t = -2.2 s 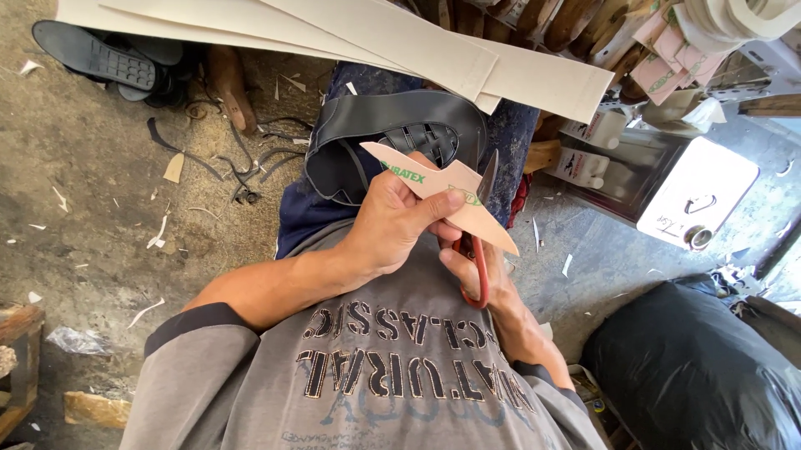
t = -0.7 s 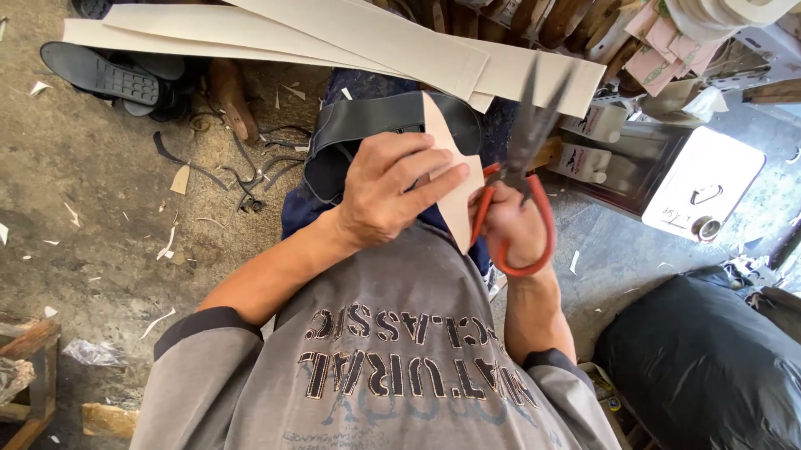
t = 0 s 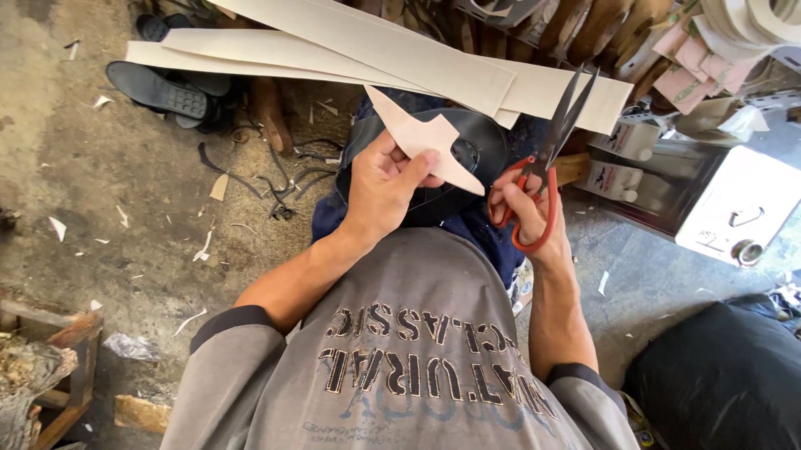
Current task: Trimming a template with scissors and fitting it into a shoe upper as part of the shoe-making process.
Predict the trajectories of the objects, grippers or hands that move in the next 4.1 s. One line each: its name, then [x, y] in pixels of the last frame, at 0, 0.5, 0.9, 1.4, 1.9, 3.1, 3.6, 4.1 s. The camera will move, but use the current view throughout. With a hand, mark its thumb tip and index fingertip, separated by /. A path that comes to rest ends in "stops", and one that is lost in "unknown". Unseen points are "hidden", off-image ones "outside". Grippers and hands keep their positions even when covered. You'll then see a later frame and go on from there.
pink cut-out template with green print: [423, 138] [428, 134] [432, 140] [464, 181] [462, 183] [499, 155] [519, 185] [490, 185]
red-handled scissors: [541, 165] [529, 170] [523, 173] [518, 197] [509, 231] stops
black leather shoe upper: [432, 156] [432, 156] [432, 156] [432, 156] [432, 156] [470, 214] [347, 198] [363, 237]
left hand: [437, 156]/[432, 147] [439, 149]/[432, 143] [439, 154]/[435, 150] [451, 187]/[472, 183] [447, 186]/[452, 132] [442, 192]/[448, 175] [438, 159]/[449, 160] [423, 182]/[412, 189]
right hand: [505, 183]/[495, 181] [486, 194]/[473, 185] [488, 197]/[476, 193] [497, 216]/[492, 212] [512, 251]/[523, 244] [503, 201]/[492, 203] [516, 197]/[520, 181] [481, 190]/[475, 195]

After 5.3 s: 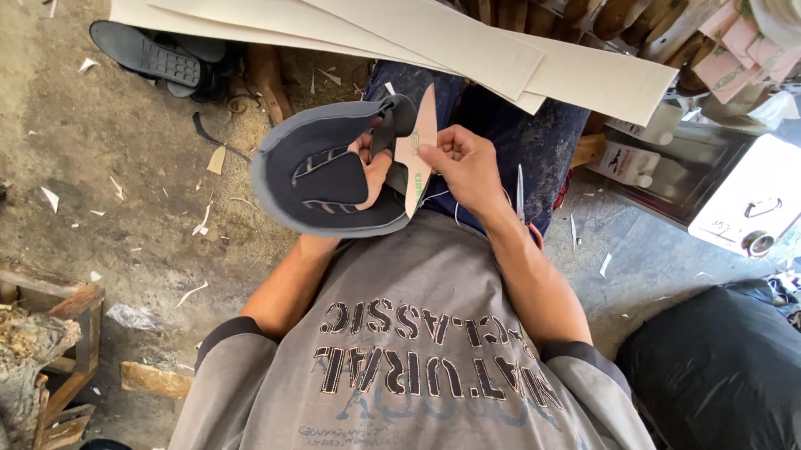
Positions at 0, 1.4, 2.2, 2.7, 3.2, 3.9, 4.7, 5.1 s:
pink cut-out template with green print: [418, 151] [415, 142] [424, 174] [431, 178] [463, 170] [448, 166] stops
black leather shoe upper: [335, 169] [370, 158] [336, 171] [352, 186] [414, 237] [398, 244] [408, 238] [405, 245]
left hand: [404, 141]/[388, 122] [414, 157]/[403, 140] [399, 143]/[392, 136] [406, 154]/[407, 146] [426, 170]/[425, 178] [442, 192]/[418, 207] [439, 190]/[424, 206] [437, 206]/[412, 221]
right hand: [425, 148]/[433, 143] [408, 136]/[426, 114] [418, 157]/[433, 152] [426, 155]/[438, 154] [449, 170]/[457, 176] [453, 191]/[464, 197] [446, 194]/[457, 187] [453, 197]/[470, 204]

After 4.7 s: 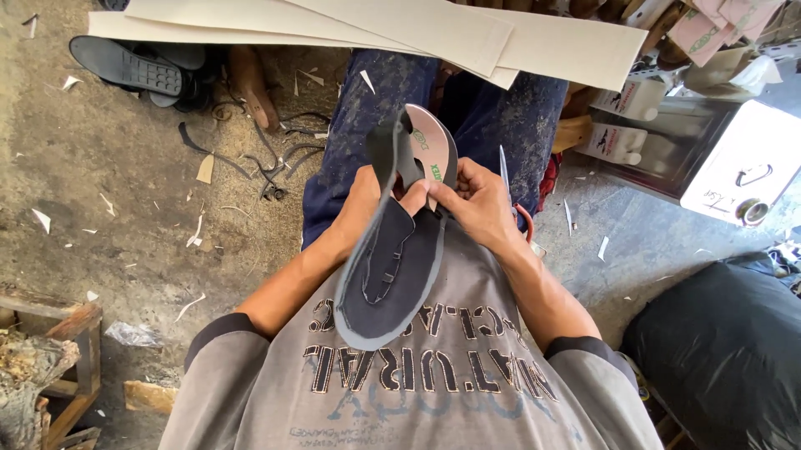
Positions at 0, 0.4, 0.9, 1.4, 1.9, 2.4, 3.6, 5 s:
pink cut-out template with green print: [429, 150] [431, 154] [413, 156] [414, 153] [409, 156] [429, 166] [404, 116] [409, 138]
black leather shoe upper: [393, 231] [392, 239] [383, 238] [392, 234] [374, 225] [391, 224] [397, 158] [356, 182]
left hand: [421, 180]/[408, 197] [421, 197]/[397, 214] [414, 195]/[392, 215] [423, 192]/[397, 212] [417, 175]/[392, 173] [403, 172]/[394, 153] [387, 124]/[374, 103] [388, 133]/[379, 137]
right hand: [430, 184]/[441, 177] [438, 187]/[456, 193] [429, 206]/[434, 190] [425, 212]/[436, 151] [434, 210]/[433, 163] [419, 160]/[422, 157] [406, 118]/[420, 110] [407, 116]/[419, 114]

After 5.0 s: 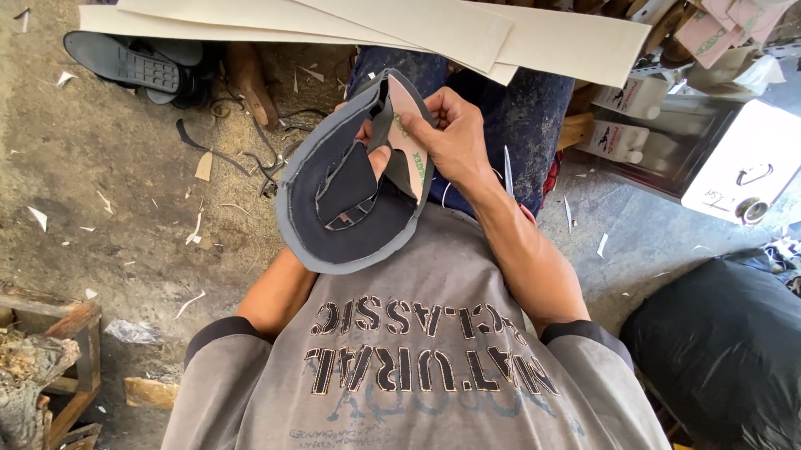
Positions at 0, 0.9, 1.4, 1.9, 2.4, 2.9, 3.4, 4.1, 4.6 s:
pink cut-out template with green print: [408, 138] [423, 141] [424, 140] [437, 164] [490, 192] [527, 212] stops
black leather shoe upper: [354, 181] [342, 187] [373, 223] [408, 219] [453, 180] [494, 140] hidden hidden hidden
bunch of long white strips: [363, 20] [363, 20] [363, 20] [363, 20] [363, 20] [363, 20] [363, 20] [363, 20] [240, 25]
left hand: [387, 132]/[378, 136] [411, 141]/[384, 135] [424, 143]/[398, 106] [413, 158]/[399, 126] [388, 154]/[376, 121] [397, 164]/[387, 77] unknown
right hand: [406, 115]/[418, 113] [426, 118]/[437, 117] [449, 142]/[446, 109] [438, 145]/[442, 125] [523, 167]/[525, 161] [576, 170]/[587, 131] unknown

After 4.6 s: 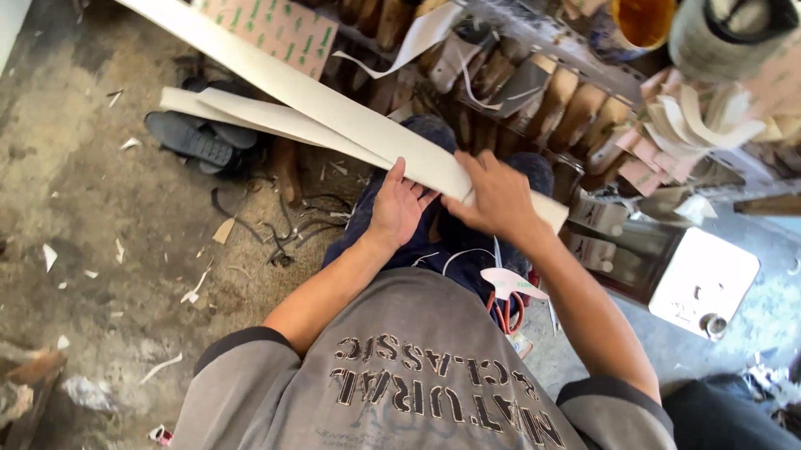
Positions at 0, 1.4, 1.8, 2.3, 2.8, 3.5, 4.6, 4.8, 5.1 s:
bunch of long white strips: [335, 119] [309, 161] [317, 164] [315, 149] [296, 146] [302, 143] [299, 141] [302, 142] [306, 142]
left hand: [399, 159]/[420, 154] [274, 124]/[292, 117] [283, 125]/[292, 117] [276, 152]/[288, 141] [306, 172]/[368, 167] [341, 167]/[366, 159] [329, 159]/[358, 152] [330, 161]/[354, 152] [337, 164]/[359, 154]
right hand: [445, 204]/[456, 155] [434, 284]/[444, 240] [455, 258]/[445, 249] [459, 227]/[455, 228] [417, 231]/[420, 238] [411, 237]/[413, 229] [416, 245]/[416, 230] [412, 251]/[414, 238] [425, 239]/[428, 213]

